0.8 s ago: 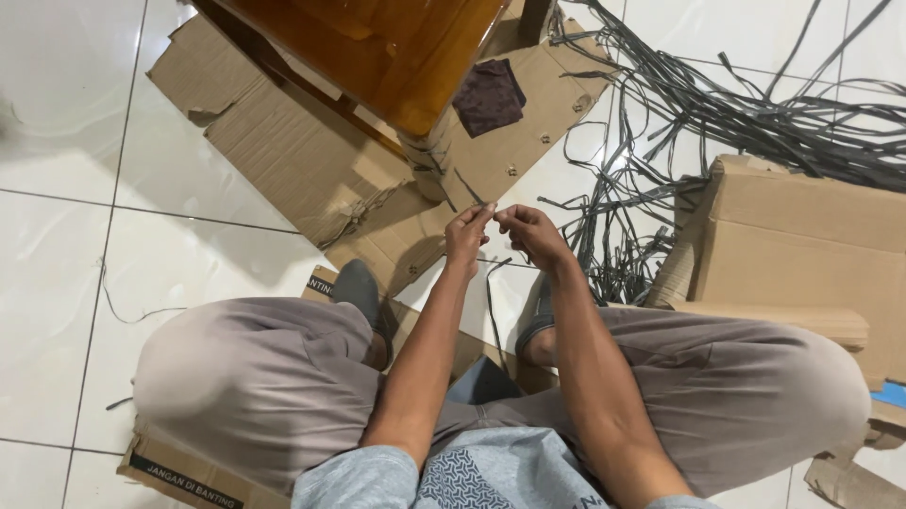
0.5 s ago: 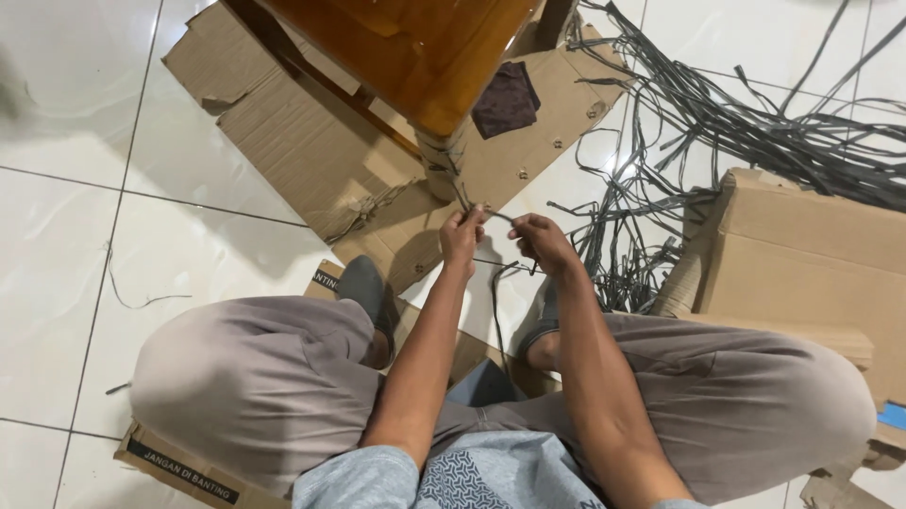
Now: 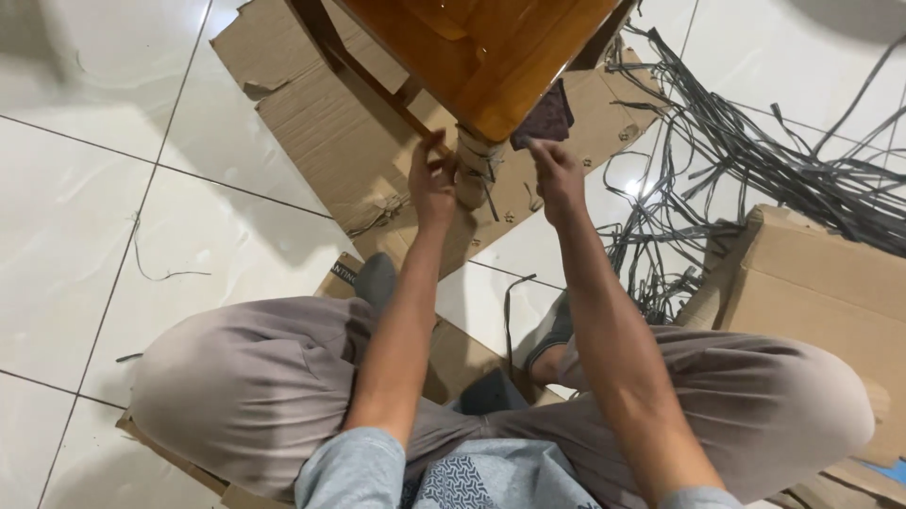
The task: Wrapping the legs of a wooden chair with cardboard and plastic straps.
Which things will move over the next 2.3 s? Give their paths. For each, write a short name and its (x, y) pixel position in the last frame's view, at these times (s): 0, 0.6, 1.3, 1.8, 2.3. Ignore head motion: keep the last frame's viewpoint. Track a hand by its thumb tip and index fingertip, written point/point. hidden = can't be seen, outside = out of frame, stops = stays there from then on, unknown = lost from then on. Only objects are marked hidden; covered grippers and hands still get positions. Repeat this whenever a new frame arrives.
short black plastic strap: (521, 140) (500, 150) (491, 199) (483, 206) (484, 210)
left hand: (443, 150)/(443, 132) (456, 151)/(451, 158) (470, 195)/(469, 198) (479, 199)/(475, 203) (483, 203)/(475, 206)
right hand: (531, 146)/(534, 154) (498, 146)/(499, 155) (501, 204)/(499, 211) (476, 215)/(475, 217) (492, 220)/(484, 214)

